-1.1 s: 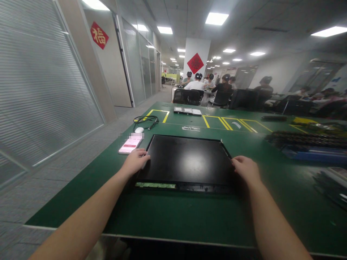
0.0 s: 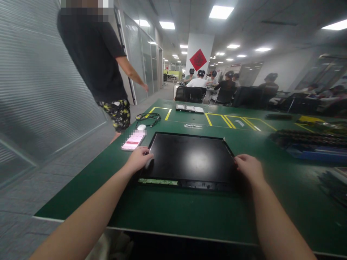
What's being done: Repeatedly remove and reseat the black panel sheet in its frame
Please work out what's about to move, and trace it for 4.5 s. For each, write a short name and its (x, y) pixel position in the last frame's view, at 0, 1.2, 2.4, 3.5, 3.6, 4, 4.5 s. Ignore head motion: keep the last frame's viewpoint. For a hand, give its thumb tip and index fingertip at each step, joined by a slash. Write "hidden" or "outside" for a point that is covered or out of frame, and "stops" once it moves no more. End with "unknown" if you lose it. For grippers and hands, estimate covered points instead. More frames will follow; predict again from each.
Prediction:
left hand: (153, 154)/(153, 154) (151, 175)/(160, 156) (151, 175)/(164, 160) (148, 157)/(152, 155) (148, 157)/(152, 155) (147, 157)/(152, 154) (146, 157)/(152, 149)
right hand: (236, 159)/(234, 160) (233, 158)/(229, 157) (224, 163)/(220, 158) (236, 168)/(231, 159) stops

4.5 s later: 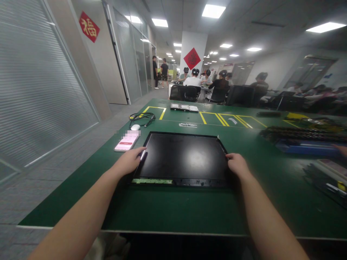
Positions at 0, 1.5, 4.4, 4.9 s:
black panel sheet: (183, 157) (184, 151) (193, 142) (193, 147)
left hand: (140, 158)/(147, 149) (149, 148)/(146, 145) (150, 148)/(145, 142) (147, 145)/(147, 150)
right hand: (230, 163)/(224, 156) (228, 159)/(225, 156) (244, 144)/(237, 139) (239, 148)/(233, 149)

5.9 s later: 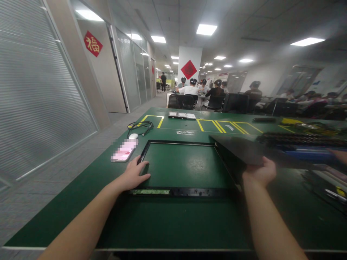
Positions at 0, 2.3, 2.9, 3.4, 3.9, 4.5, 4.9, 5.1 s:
black panel sheet: (249, 152) (247, 154) (247, 153) (246, 152) (219, 139) (189, 146) (176, 149) (169, 150)
left hand: (151, 176)/(148, 165) (150, 175)/(149, 164) (150, 175)/(149, 164) (150, 174)/(149, 163) (138, 149)/(143, 148) (132, 149)/(136, 145) (123, 149)/(120, 146) (120, 149)/(121, 145)
right hand: (259, 154)/(255, 152) (247, 162)/(253, 162) (253, 164)/(256, 162) (255, 161)/(259, 159) (249, 157)/(251, 154) (240, 157)/(239, 154) unknown

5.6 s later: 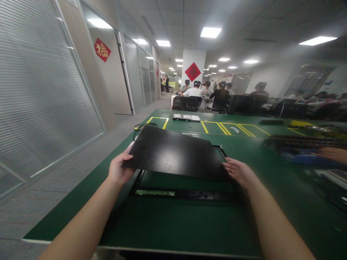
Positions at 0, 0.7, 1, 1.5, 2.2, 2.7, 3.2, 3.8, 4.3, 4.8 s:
black panel sheet: (175, 152) (175, 152) (174, 153) (179, 155) (186, 158) stops
left hand: (133, 156)/(139, 141) (134, 158)/(141, 142) (134, 158)/(141, 142) (138, 159)/(145, 143) (154, 162)/(155, 151) (154, 163)/(155, 153) (153, 161)/(156, 150) (153, 160)/(154, 148) (152, 159)/(154, 147) (154, 162)/(156, 148)
right hand: (227, 163)/(225, 159) (228, 164)/(229, 159) (227, 163)/(230, 159) (230, 163)/(234, 161) (236, 165)/(236, 164) (236, 166)/(234, 166) (236, 166)/(234, 167) (237, 166)/(235, 165) (238, 164)/(237, 164) (235, 166)/(233, 167)

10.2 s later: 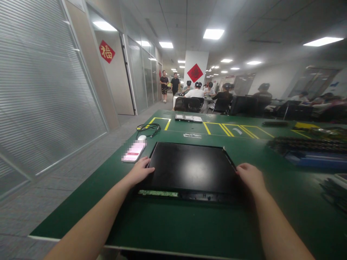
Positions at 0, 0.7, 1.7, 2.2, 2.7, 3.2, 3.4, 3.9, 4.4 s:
left hand: (155, 169)/(154, 163) (155, 170)/(155, 164) (155, 172)/(153, 164) (155, 172)/(153, 165) (155, 172)/(153, 164) (157, 176)/(158, 167) (156, 186)/(161, 175) (152, 188)/(161, 176) (152, 188)/(161, 177)
right hand: (239, 169)/(236, 170) (239, 169)/(236, 170) (239, 169)/(237, 170) (240, 169)/(237, 170) (239, 169)/(236, 170) (237, 167)/(234, 169) (230, 167)/(227, 166) (227, 171)/(222, 166) (226, 171)/(221, 168)

